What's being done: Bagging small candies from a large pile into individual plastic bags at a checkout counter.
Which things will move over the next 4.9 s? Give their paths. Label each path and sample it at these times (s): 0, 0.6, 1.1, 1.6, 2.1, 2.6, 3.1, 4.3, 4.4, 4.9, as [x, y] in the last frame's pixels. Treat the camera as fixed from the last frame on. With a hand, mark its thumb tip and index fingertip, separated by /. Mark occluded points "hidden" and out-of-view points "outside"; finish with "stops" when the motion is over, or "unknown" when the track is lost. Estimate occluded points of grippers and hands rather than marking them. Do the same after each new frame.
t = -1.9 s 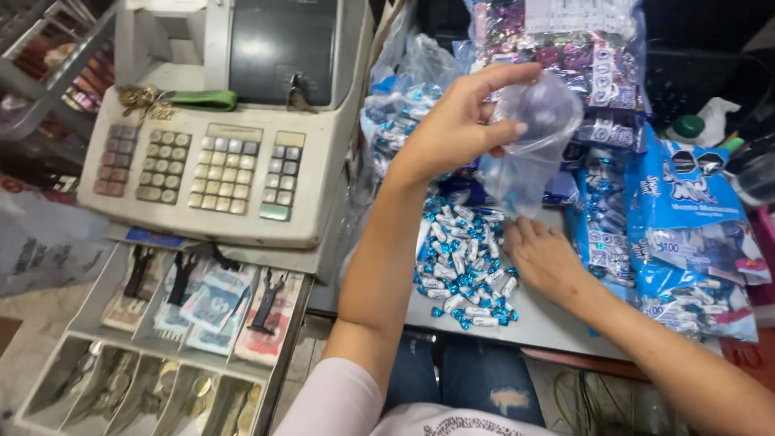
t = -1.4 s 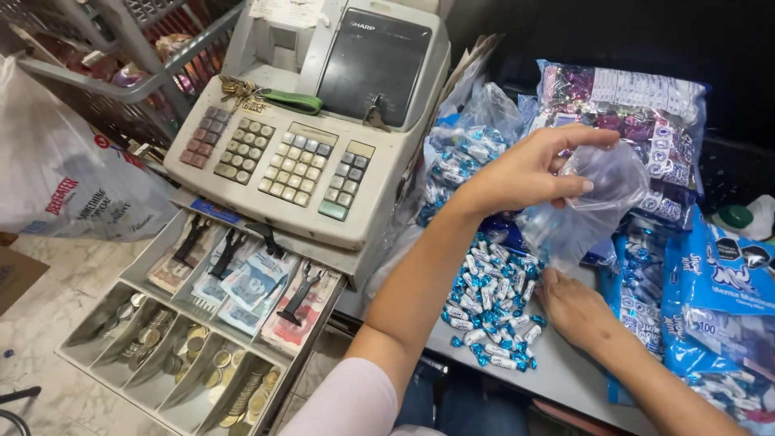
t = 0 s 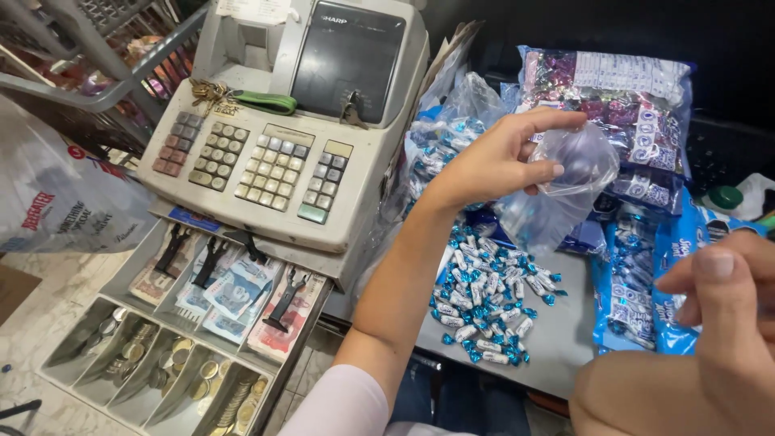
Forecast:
small clear plastic bag: [557, 189] [555, 235] [580, 216] [613, 191] [648, 138] [605, 141] [585, 134] [563, 144] [570, 142] [586, 179]
left hand: [560, 169]/[587, 118] [557, 194]/[608, 150] [583, 238]/[647, 197] [588, 147]/[594, 62] [571, 166]/[577, 96] [573, 135]/[575, 109] [559, 133]/[545, 80] [541, 124]/[538, 126] [554, 113]/[555, 121] [584, 144]/[567, 155]
right hand: [703, 242]/[664, 283] [588, 188]/[561, 187] [563, 237]/[553, 231] [622, 188]/[582, 135] [660, 142]/[674, 85] [569, 154]/[584, 93] [600, 111]/[579, 88] [560, 130]/[550, 111] [559, 130]/[564, 114] [575, 172]/[588, 155]

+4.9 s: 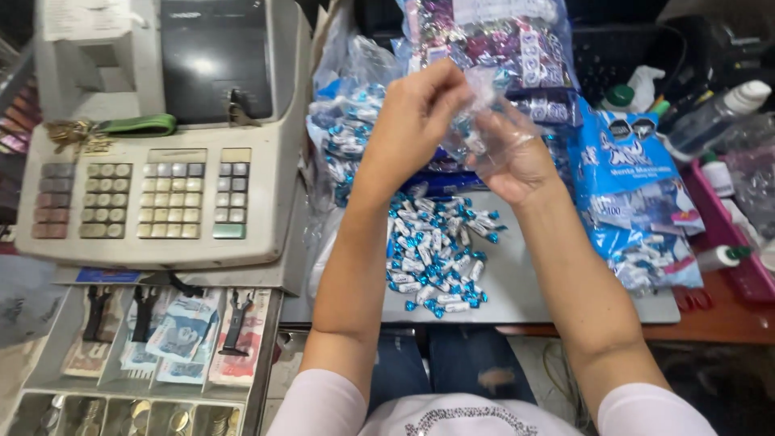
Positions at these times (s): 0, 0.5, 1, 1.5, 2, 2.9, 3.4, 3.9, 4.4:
small clear plastic bag: [487, 121] [457, 144] [455, 138] [515, 67] [481, 88] [499, 120] [476, 132] [461, 121] [469, 129]
left hand: [469, 89]/[457, 104] [427, 75]/[415, 95] [435, 85]/[424, 96] [554, 191]/[542, 188] [502, 110]/[477, 116] [480, 113]/[487, 114] [437, 103]/[452, 101] [416, 96]/[437, 97] [436, 103]/[461, 94]
right hand: [479, 116]/[488, 95] [478, 197]/[486, 187] [495, 189]/[492, 176] [501, 163]/[503, 129] [522, 163]/[534, 115] [516, 172]/[525, 121] unknown

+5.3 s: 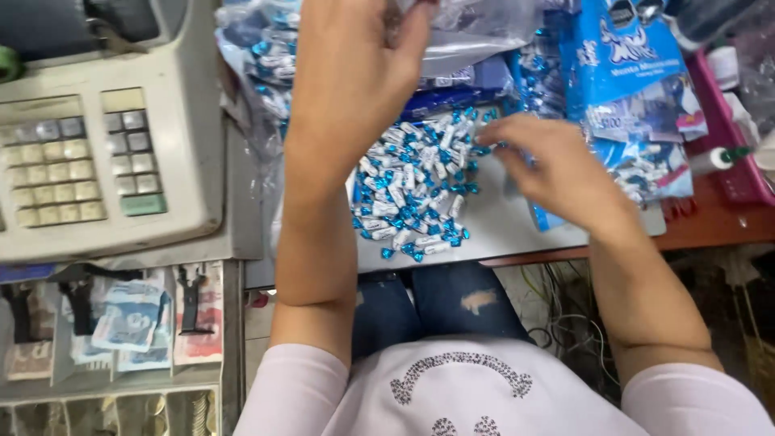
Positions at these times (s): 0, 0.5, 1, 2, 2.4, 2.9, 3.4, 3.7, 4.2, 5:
small clear plastic bag: [475, 34] [466, 12] outside [495, 71] [492, 67] [476, 72] [438, 61] [442, 58] [464, 86] [411, 39]
handful of blue-and-white wrapped candies: hidden hidden [510, 105] outside outside outside hidden hidden hidden hidden
left hand: [426, 9]/[426, 17] [404, 12]/outside outside [488, 16]/outside [489, 11]/outside [470, 16]/outside [416, 4]/outside [419, 5]/outside [466, 50]/outside [400, 3]/outside
right hand: [506, 152]/[483, 138] [466, 157]/[447, 143] [510, 110]/[489, 90] outside outside [489, 1]/outside [468, 164]/[481, 132] [475, 173]/[464, 152] [495, 10]/outside [422, 142]/[434, 122]

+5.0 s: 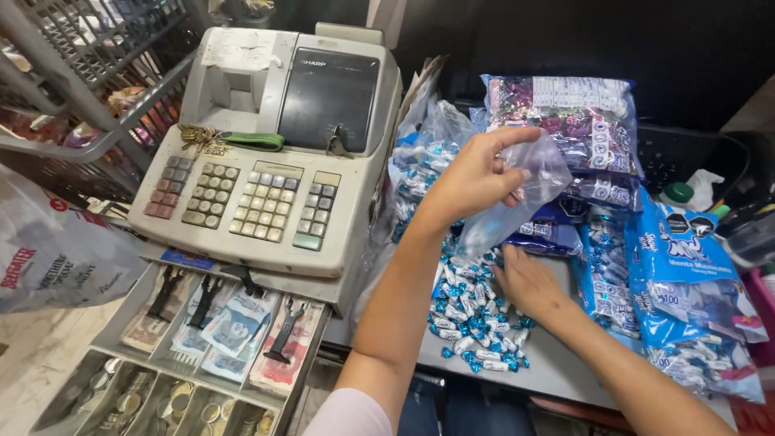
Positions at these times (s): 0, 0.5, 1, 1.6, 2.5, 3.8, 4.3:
small clear plastic bag: [521, 194] [522, 197] [519, 197] [517, 199] [532, 220] [522, 195] [527, 194]
left hand: [520, 174]/[539, 133] [521, 178]/[545, 141] [517, 176]/[541, 139] [514, 178]/[541, 142] [541, 194]/[559, 153] [522, 175]/[538, 131] [521, 174]/[538, 131]
right hand: [494, 269]/[506, 258] [482, 264]/[503, 260] [491, 271]/[501, 262] [517, 283]/[514, 274] [596, 132]/[598, 129] [560, 256]/[564, 219] [512, 311]/[501, 293]

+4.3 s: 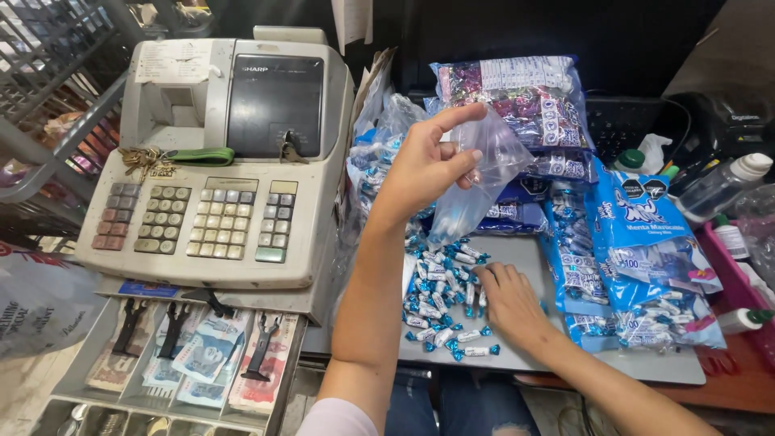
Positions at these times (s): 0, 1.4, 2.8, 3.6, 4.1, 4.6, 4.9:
small clear plastic bag: [482, 173] [476, 186] [495, 178] [478, 201] [495, 188] [506, 203] [492, 196]
handful of blue-and-white wrapped candies: hidden [525, 292] [525, 292] [507, 294] [514, 236] [524, 136] [537, 124]
left hand: [473, 153]/[484, 109] [491, 163]/[500, 116] [493, 165]/[505, 124] [483, 166]/[485, 165] [497, 170]/[500, 136] [516, 180]/[523, 126] [510, 171]/[519, 125]
right hand: [489, 290]/[477, 273] [522, 138]/[516, 151] [541, 186]/[549, 186] [507, 307]/[508, 284] [524, 252]/[518, 264] [538, 122]/[526, 127] [531, 127]/[527, 120]

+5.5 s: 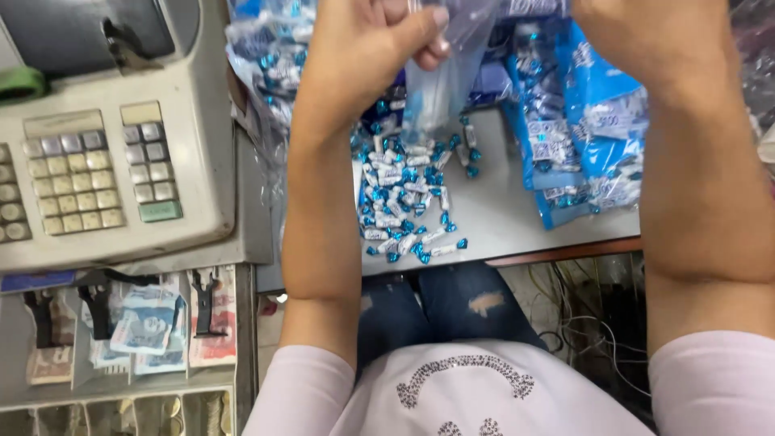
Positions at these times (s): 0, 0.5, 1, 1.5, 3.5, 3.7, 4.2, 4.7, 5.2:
small clear plastic bag: [442, 70] [431, 75] [462, 89] [385, 53] [407, 52] [362, 63] [354, 64] [355, 52] [426, 68]
blue-and-white wrapped candy: [470, 137] [460, 156] hidden hidden hidden hidden hidden hidden hidden
left hand: [444, 15]/outside [434, 27]/outside [474, 55]/outside outside [390, 5]/outside [348, 1]/outside outside outside [416, 28]/outside
right hand: [486, 44]/[497, 32] [471, 164]/[469, 156] outside/[520, 6] [435, 174]/[412, 141] [488, 32]/[479, 12] [436, 145]/[417, 129] [418, 131]/[422, 125] [449, 129]/[454, 129] [439, 16]/outside

